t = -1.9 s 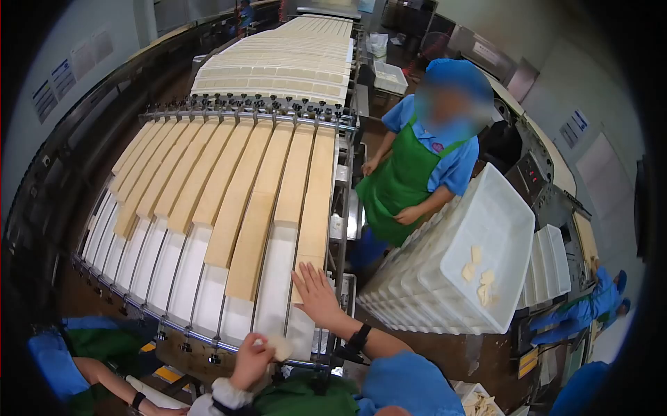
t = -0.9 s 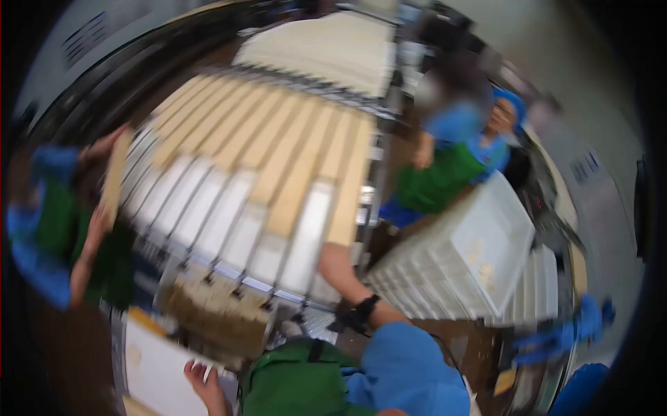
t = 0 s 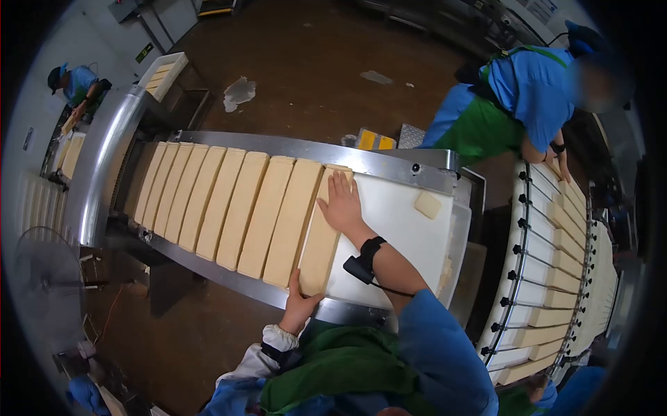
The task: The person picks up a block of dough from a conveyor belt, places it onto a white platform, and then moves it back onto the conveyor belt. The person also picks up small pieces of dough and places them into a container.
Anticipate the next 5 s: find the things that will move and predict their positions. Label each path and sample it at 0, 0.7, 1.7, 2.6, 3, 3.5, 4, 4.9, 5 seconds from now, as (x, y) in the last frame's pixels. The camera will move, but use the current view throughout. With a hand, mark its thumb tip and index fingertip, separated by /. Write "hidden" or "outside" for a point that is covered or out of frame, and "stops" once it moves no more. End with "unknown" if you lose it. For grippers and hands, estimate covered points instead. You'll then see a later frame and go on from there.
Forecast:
long dough block: (321, 234) (387, 267) (515, 364) (536, 362) (529, 359) stops
long dough block: (292, 222) (292, 222) (292, 222) (292, 222) (292, 222) (330, 240) (338, 245) (487, 296) (512, 300)
left hand: (323, 295)/(298, 270) (340, 297)/(334, 260) (493, 379)/(503, 357) (496, 338)/(501, 324) (408, 316)/(397, 299) (332, 299)/(309, 276) (340, 297)/(318, 272) (444, 305)/(451, 279) (482, 311)/(492, 285)
right hand: (320, 198)/(332, 176) (405, 266)/(422, 240) (519, 366)/(537, 352) (503, 359)/(521, 348) (489, 321)/(495, 311) (335, 201)/(343, 175) (337, 191)/(352, 176) (504, 304)/(516, 288) (523, 308)/(536, 289)

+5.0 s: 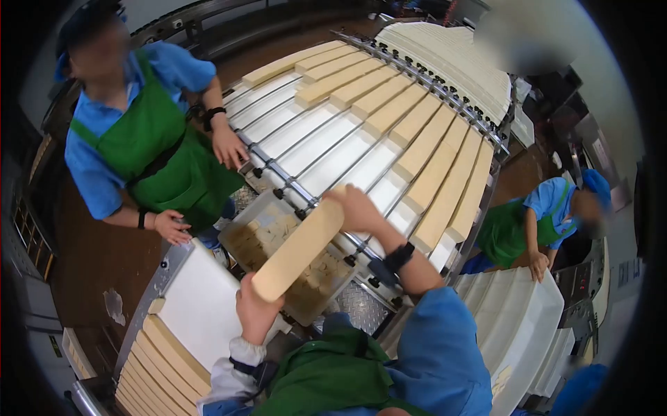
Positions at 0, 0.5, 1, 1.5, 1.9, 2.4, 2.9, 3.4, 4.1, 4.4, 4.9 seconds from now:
long dough block: (298, 250) (380, 161) stops
long dough block: (185, 360) (185, 360) (185, 360) (185, 360) (185, 360) (207, 343) (210, 339) (235, 323) (303, 221) (318, 176) (346, 155)
small dough piece: hidden hidden (337, 195) (323, 206) hidden hidden hidden hidden hidden hidden hidden
left hand: (281, 296)/(255, 274) (351, 196)/(338, 187) (344, 196)/(339, 194) (324, 204)/(308, 203) (234, 359)/(222, 363) (218, 390)/(202, 392) (219, 387)/(205, 387) (223, 383)/(201, 373) (277, 266)/(254, 246) (306, 197)/(284, 175) (317, 175)/(314, 177)
right hand: (337, 222)/(322, 196) (379, 195)/(385, 184) (412, 258)/(414, 245) (405, 250)/(407, 234) (261, 326)/(243, 321) (160, 349)/(145, 334) (153, 342)/(144, 325) (217, 332)/(192, 301) (332, 193)/(321, 168) (342, 149)/(345, 133) (364, 204)/(364, 186)

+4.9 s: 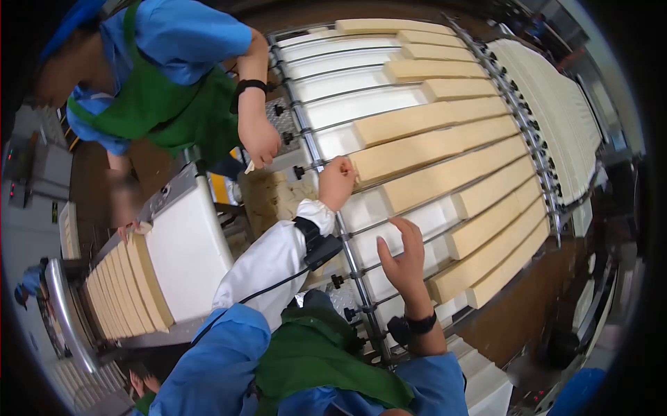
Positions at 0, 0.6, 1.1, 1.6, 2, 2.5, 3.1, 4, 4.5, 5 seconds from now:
long dough block: (137, 286) (137, 286) (137, 286) (157, 286) (155, 283) (175, 286) (241, 275) (421, 231) (433, 222) hidden
small dough piece: hidden hidden hidden hidden hidden hidden hidden (370, 250) (268, 246) hidden
left hand: (354, 170)/(348, 170) (219, 269)/(213, 263) (176, 333)/(167, 330) (159, 324)/(148, 319) (164, 321)/(155, 315) (171, 318)/(158, 299) (211, 303)/(197, 277) (371, 246)/(364, 231) (246, 270)/(224, 251) (186, 329)/(173, 327)
right hand: (382, 240)/(392, 220) (271, 244)/(264, 226) (160, 336)/(147, 326) (128, 264)/(122, 245) (130, 256)/(126, 241) (168, 259)/(178, 235) (284, 273)/(277, 248) (394, 257)/(408, 239) (373, 240)/(397, 211) (179, 305)/(158, 295)

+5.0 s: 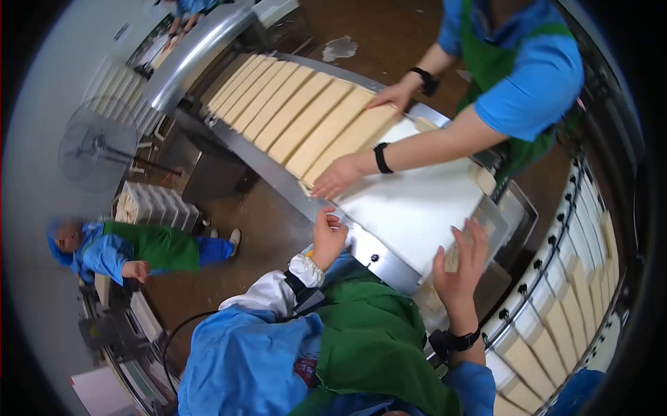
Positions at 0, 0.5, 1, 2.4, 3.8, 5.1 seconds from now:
long dough block: (330, 131) (352, 157) (355, 175) (415, 378) hidden hidden
long dough block: (308, 121) (308, 121) (308, 121) (308, 121) (308, 121) (346, 154)
left hand: (344, 227)/(333, 209) (309, 180)/(296, 159) (311, 181)/(299, 160) (411, 395)/(441, 375) (456, 337)/(467, 314) (317, 187)/(308, 166)
right hand: (447, 251)/(458, 228) (339, 123)/(351, 105) (344, 110)/(360, 96) outside/(476, 410) (461, 391)/(487, 382) (356, 118)/(374, 102)

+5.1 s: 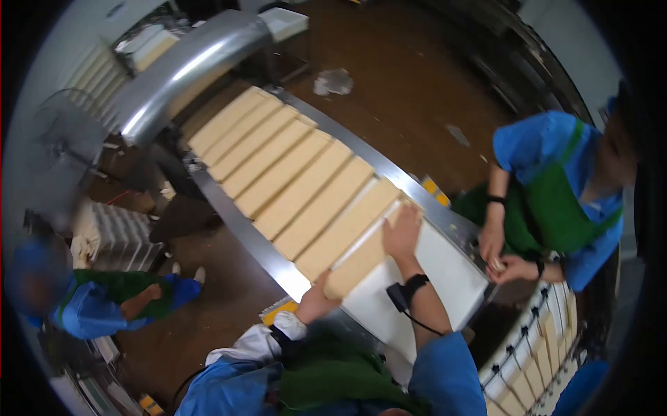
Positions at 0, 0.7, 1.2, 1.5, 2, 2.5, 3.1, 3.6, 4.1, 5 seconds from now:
long dough block: (365, 255) (404, 301) (480, 377) outside outside outside hidden hidden hidden hidden
long dough block: hidden hidden hidden hidden hidden hidden (365, 247) (351, 241) (358, 243) (465, 354)
left hand: (341, 301)/(327, 270) (357, 306)/(367, 281) (447, 364)/(463, 348) outside/(473, 411) outside/(475, 411) (469, 415)/(474, 406) (351, 322)/(340, 310) (329, 291)/(313, 259) (335, 290)/(321, 258) (425, 345)/(438, 325)
right hand: (385, 221)/(407, 205) (420, 319)/(446, 288) (480, 386)/(494, 376) outside outside outside/(482, 415) (434, 355)/(442, 342) (367, 201)/(385, 184) (377, 203)/(401, 191) (471, 366)/(486, 353)

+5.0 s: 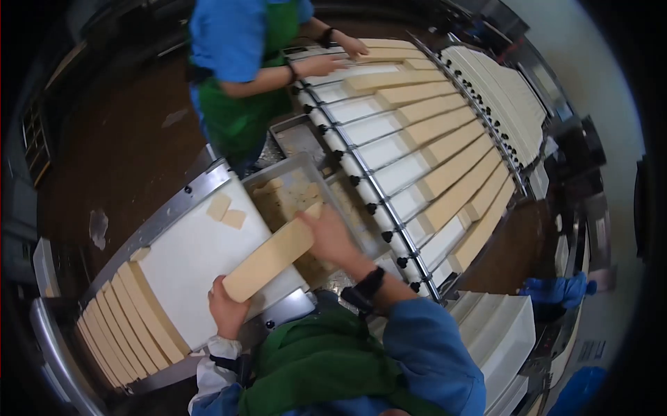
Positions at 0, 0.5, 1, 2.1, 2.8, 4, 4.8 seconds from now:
long dough block: (271, 257) (391, 180) (424, 160) stops
long dough block: hidden hidden hidden hidden (157, 310) (216, 300) (433, 261)
left hand: (250, 294)/(228, 278) (379, 204)/(362, 171) (374, 188)/(360, 173) (298, 263)/(278, 252) (185, 346)/(168, 352) (204, 333)/(184, 318) (421, 302)/(411, 271)
right hand: (310, 236)/(299, 214) (411, 155)/(417, 151) (395, 185)/(402, 179) (411, 191)/(433, 172) (142, 296)/(129, 278) (234, 290)/(218, 260) (456, 251)/(453, 228)

